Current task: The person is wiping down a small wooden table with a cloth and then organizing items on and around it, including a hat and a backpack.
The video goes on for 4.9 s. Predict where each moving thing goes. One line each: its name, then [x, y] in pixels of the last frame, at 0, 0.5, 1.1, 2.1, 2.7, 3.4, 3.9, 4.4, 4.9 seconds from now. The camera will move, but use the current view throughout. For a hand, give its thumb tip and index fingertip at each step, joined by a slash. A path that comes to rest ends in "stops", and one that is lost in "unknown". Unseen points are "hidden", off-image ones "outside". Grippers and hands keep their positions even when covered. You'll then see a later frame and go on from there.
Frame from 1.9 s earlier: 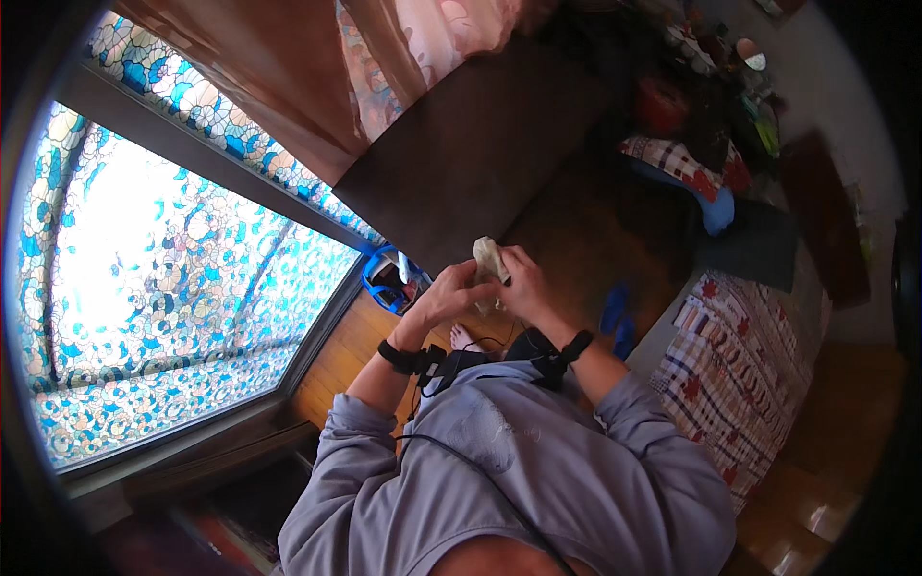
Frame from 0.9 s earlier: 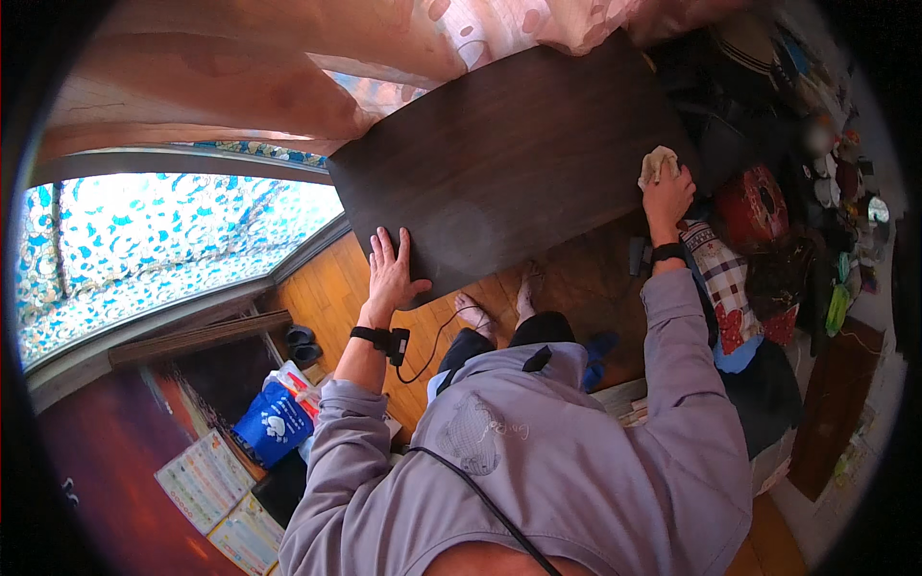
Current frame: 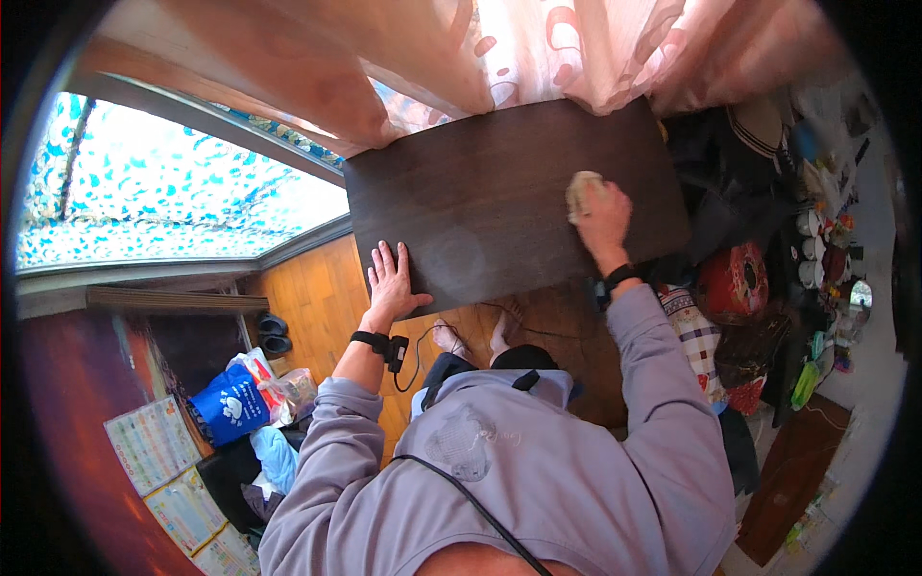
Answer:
beige wiping cloth: [585, 194] [565, 165] [491, 181] [502, 252] [581, 233] [537, 242] [421, 248] [447, 252] [377, 325]
left hand: [428, 301]/[399, 243] [431, 301]/[401, 241] [433, 303]/[402, 243] [433, 302]/[403, 240] [437, 298]/[406, 237] [395, 294]/[381, 259] [378, 294]/[372, 268] [364, 293]/[361, 276] [366, 291]/[368, 278]
right hand: [579, 209]/[587, 191] [561, 181]/[571, 153] [494, 201]/[488, 170] [514, 266]/[501, 242] [576, 251]/[588, 224] [541, 257]/[543, 229] [428, 266]/[420, 241] [457, 255]/[452, 229] [394, 333]/[372, 321]

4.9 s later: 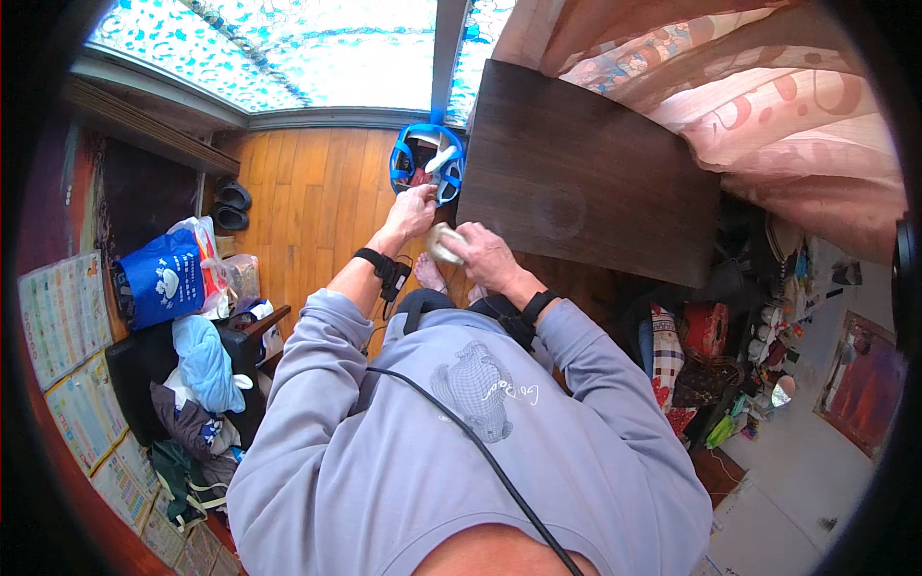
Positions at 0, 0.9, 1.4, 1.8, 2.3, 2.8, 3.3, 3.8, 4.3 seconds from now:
beige wiping cloth: [447, 243] [511, 237] [677, 260] [696, 265] [693, 274] [691, 216] [626, 158] [671, 159] hidden
left hand: [432, 200]/[434, 187] [489, 203]/[506, 178] [553, 227]/[552, 190] [546, 222]/[537, 185] [557, 213]/[535, 199] [594, 197]/[589, 150] stops
right hand: [462, 257]/[444, 236] [521, 253]/[513, 229] [673, 271]/[687, 258] [690, 271]/[704, 263] [690, 279]/[702, 272] [688, 220]/[698, 217] [628, 170]/[631, 153] [672, 165]/[678, 151] [704, 171]/[710, 163]

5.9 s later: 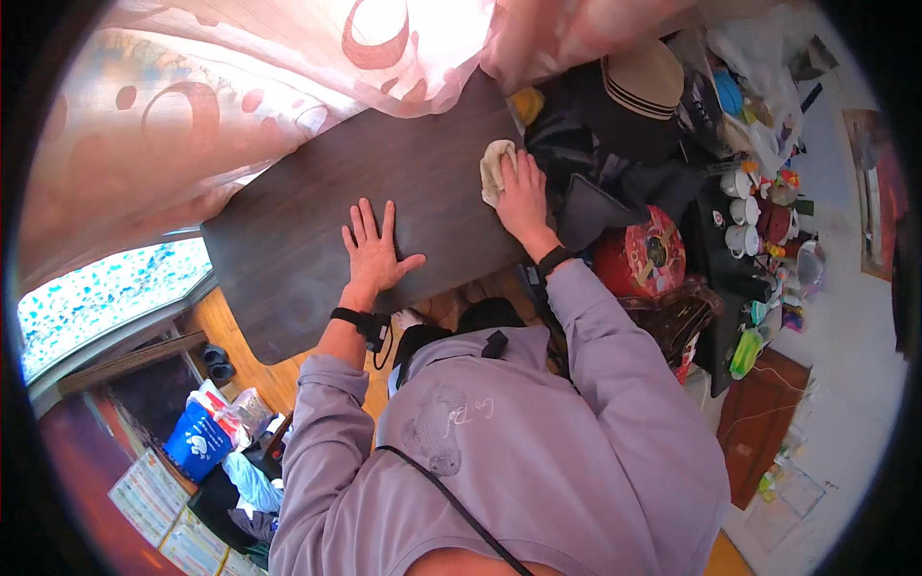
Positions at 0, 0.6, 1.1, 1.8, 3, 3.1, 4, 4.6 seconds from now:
beige wiping cloth: [497, 170] [489, 201] [407, 252] [484, 277] [685, 259] [686, 262] [669, 278] [616, 264]
beige hat with black brim: [637, 94] [637, 94] [637, 94] [637, 94] [637, 94] [628, 86] [691, 122] [413, 169]
right hand: [503, 188]/[505, 157] [495, 216]/[489, 186] [429, 248]/[416, 220] [492, 259]/[489, 232] [623, 244]/[635, 228] [622, 245]/[632, 230] [625, 265]/[630, 249] [561, 233]/[573, 212]

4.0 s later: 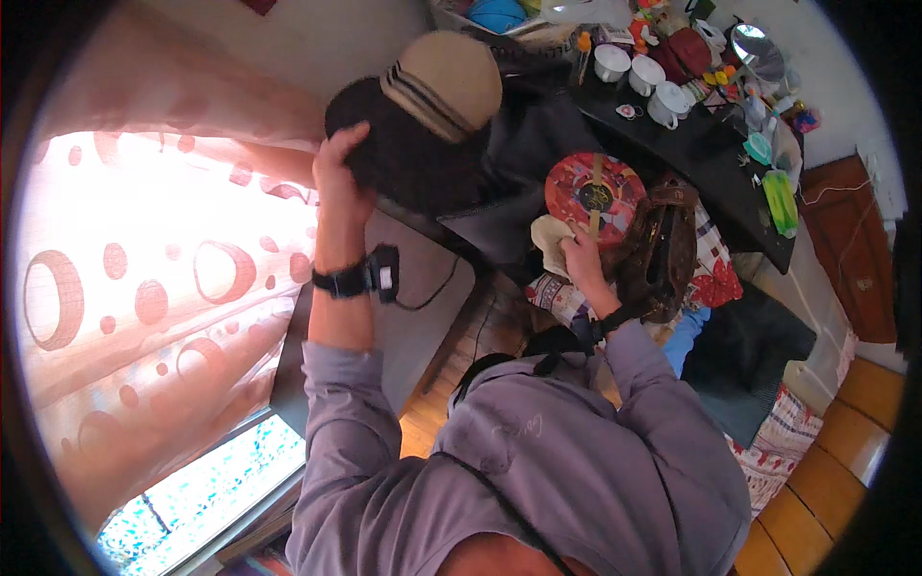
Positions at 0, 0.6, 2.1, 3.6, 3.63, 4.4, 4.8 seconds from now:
beige wiping cloth: [552, 242] [458, 277] [384, 336] [353, 375] stops
beige hat with black brim: [425, 112] [292, 328] [294, 473] [362, 439] [364, 437] [366, 401] [359, 402]
left hand: [357, 127]/[367, 112] [273, 357]/[273, 333] [303, 483]/[301, 465] [326, 453]/[332, 442] [328, 453]/[335, 443] [348, 445]/[348, 429] [342, 443]/[338, 425]
right hand: [563, 240]/[563, 219] [464, 269]/[468, 243] [350, 320]/[359, 307] [368, 388]/[361, 383] [369, 386]/[361, 382] [391, 349]/[372, 329] [383, 352]/[362, 333]

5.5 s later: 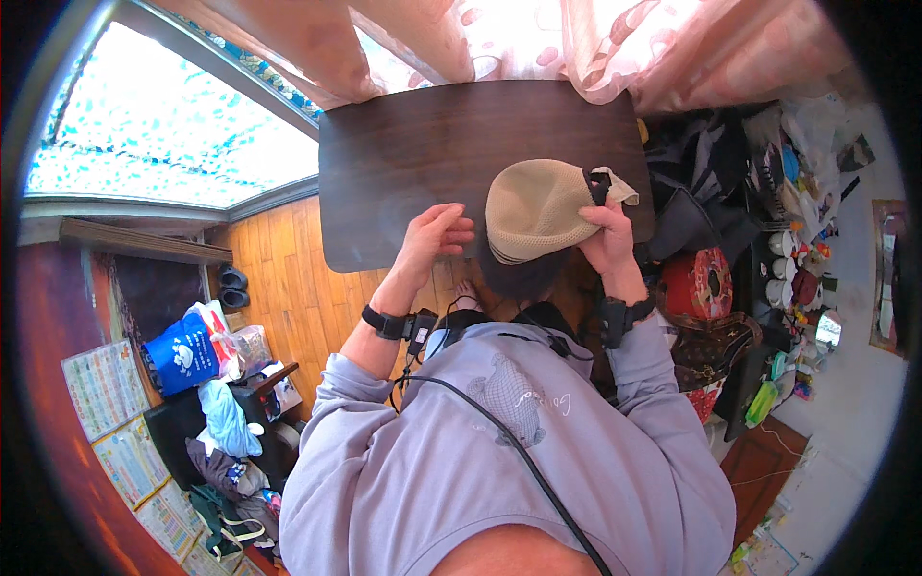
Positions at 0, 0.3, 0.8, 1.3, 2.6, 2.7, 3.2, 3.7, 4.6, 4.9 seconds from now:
beige hat with black brim: [537, 220] [526, 229] [521, 221] [539, 238] [541, 213] [542, 212] [549, 228] [617, 284] [631, 167] [551, 151]
left hand: [456, 208]/[462, 208] [485, 219]/[482, 221] [476, 211]/[474, 199] [476, 214]/[475, 208] [505, 238]/[500, 169] [506, 235]/[494, 163] [474, 195]/[463, 149] [577, 209]/[588, 218] [593, 137]/[596, 126] [508, 145]/[512, 134]
right hand: [590, 209]/[575, 181] [568, 229]/[555, 195] [569, 226]/[548, 204] [573, 244]/[552, 209] [583, 210]/[560, 180] [588, 220]/[564, 184] [571, 254]/[555, 207] [672, 291]/[634, 236] [749, 162]/[745, 161] [739, 145]/[740, 148]

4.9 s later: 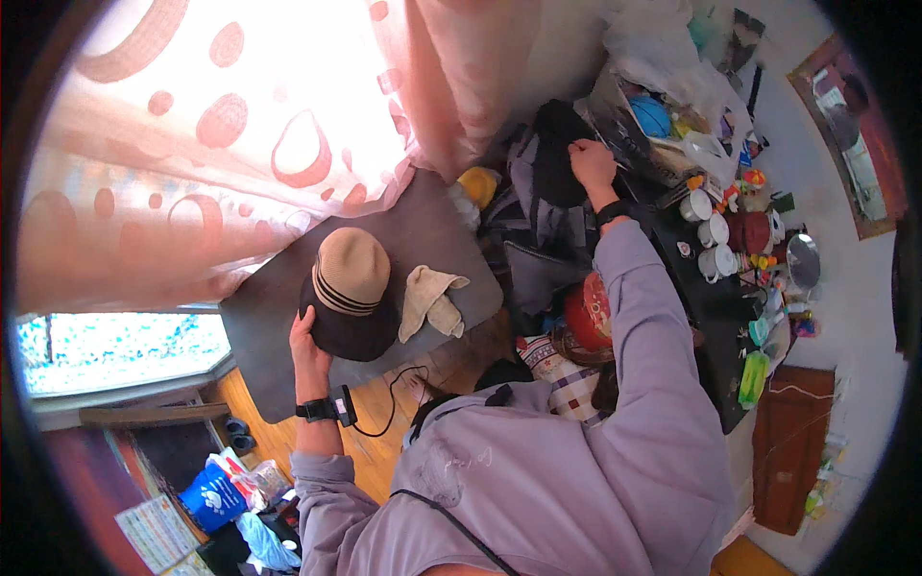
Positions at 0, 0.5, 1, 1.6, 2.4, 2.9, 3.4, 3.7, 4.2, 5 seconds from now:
beige hat with black brim: [350, 288] [313, 312] stops
black cap: [565, 150] [596, 149] [364, 316] [300, 374] [335, 362] [342, 362] [355, 365] [357, 363] [376, 349] [411, 359]
left hand: [310, 306]/[316, 290] [290, 342]/[291, 335] [310, 316]/[342, 294] [259, 393]/[271, 360] [279, 354]/[297, 329] [292, 350]/[308, 328] [318, 343]/[331, 328] [322, 338]/[333, 328] [328, 341]/[328, 329] [376, 361]/[372, 346]
right hand: [572, 141]/[580, 140] [635, 163]/[634, 155] [396, 338]/[389, 327] [349, 323]/[349, 305] [341, 384]/[332, 359] [363, 371]/[340, 350] [371, 373]/[348, 348] [362, 365]/[346, 348] [363, 368]/[358, 344] [393, 375]/[389, 347]

